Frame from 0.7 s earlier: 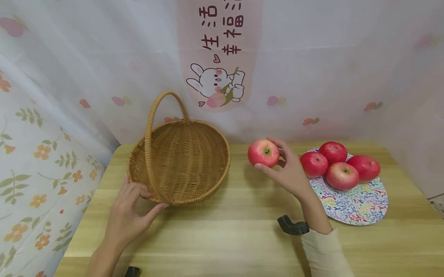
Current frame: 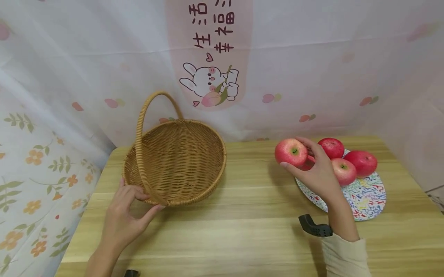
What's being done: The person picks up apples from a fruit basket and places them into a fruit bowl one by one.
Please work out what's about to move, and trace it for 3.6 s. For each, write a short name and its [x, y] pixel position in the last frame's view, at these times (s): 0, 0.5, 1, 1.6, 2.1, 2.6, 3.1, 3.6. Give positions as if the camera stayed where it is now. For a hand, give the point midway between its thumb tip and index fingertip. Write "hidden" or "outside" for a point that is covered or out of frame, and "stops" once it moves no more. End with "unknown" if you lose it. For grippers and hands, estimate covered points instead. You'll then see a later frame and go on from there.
red apple: [291, 153] [300, 163] [311, 172] [320, 180] [320, 184] stops
right hand: [293, 152] [303, 161] [313, 169] [319, 180] [321, 182] stops

